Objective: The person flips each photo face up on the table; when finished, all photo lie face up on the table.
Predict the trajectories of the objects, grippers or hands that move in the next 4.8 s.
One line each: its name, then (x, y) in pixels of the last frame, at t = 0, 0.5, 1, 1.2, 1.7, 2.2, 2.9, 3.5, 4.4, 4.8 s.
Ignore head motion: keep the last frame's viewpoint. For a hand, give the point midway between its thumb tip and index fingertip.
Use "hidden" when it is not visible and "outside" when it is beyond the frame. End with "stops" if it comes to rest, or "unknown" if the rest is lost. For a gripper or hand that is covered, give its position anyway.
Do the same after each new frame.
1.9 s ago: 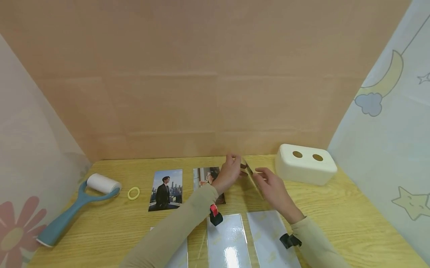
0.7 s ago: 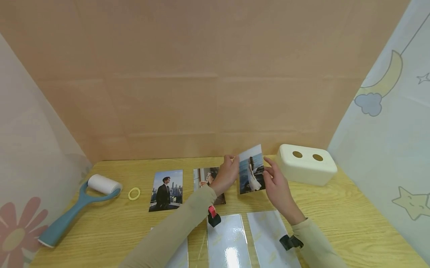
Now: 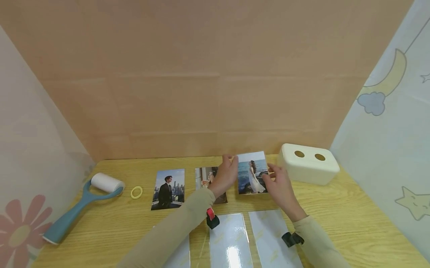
photo of woman in white dress by the sea: (253, 173) (252, 179) (251, 181) (250, 182) (250, 182) (249, 182) stops
left hand: (238, 156) (238, 160) (239, 162) (238, 163) (238, 164) (238, 164) (239, 165) (235, 171) (217, 180) (203, 185)
right hand: (270, 170) (267, 176) (266, 177) (265, 179) (264, 179) (264, 180) (263, 181) (258, 179) (248, 186) (244, 192)

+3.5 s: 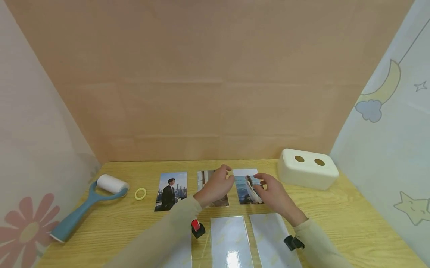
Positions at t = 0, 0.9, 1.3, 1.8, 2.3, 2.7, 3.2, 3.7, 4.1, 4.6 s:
left hand: (236, 174) (219, 182) (206, 187) (191, 199) (176, 210) (169, 217) (164, 224) (164, 229) stops
right hand: (259, 182) (249, 189) (246, 194) (237, 203) (224, 215) (212, 232) (200, 255) (194, 264) outside outside

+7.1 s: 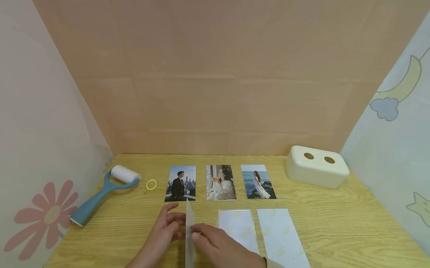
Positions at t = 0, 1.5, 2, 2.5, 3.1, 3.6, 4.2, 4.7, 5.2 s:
photo of woman among autumn trees: (189, 237) (193, 236) (194, 229) (194, 227) (194, 222) (188, 221) (181, 229) (177, 234) (176, 236)
left hand: (180, 216) (181, 218) (179, 214) (179, 214) (174, 210) (170, 210) (170, 211) (169, 215) (172, 220)
right hand: (193, 236) (195, 228) (203, 216) (207, 209) (210, 207) (209, 214) (202, 224) (196, 230) (194, 233)

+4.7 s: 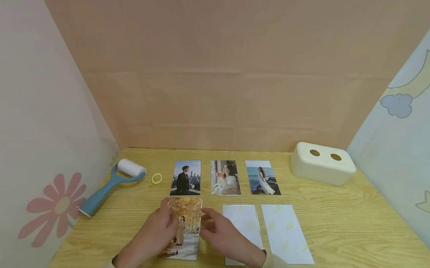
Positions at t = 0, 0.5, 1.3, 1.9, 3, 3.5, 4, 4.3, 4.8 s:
left hand: (175, 208) (177, 213) (182, 213) (211, 215) (231, 210) (232, 209) (233, 205) (232, 203) (228, 196)
right hand: (201, 223) (199, 226) (202, 224) (221, 216) (259, 241) (259, 247) (259, 248) (258, 249) (252, 242)

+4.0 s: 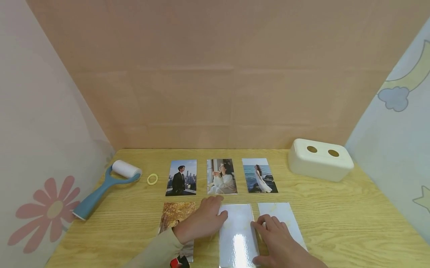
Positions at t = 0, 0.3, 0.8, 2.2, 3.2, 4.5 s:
photo of man with umbrella and red phone booth: (238, 234) (237, 235) (237, 235) (241, 232) (243, 220) (235, 218)
left hand: (228, 205) (228, 203) (223, 196) (235, 214) (230, 207) (214, 201)
right hand: (255, 247) (254, 248) (248, 241) (247, 219) (255, 203) (257, 210)

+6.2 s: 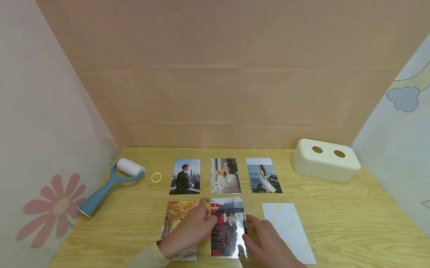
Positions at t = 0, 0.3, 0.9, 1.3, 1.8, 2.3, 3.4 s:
left hand: (216, 209) (218, 209) (237, 214) (249, 213) (260, 211) (271, 207) (271, 206)
right hand: (248, 230) (249, 230) (253, 232) (270, 236) (295, 243) (308, 248) (305, 247)

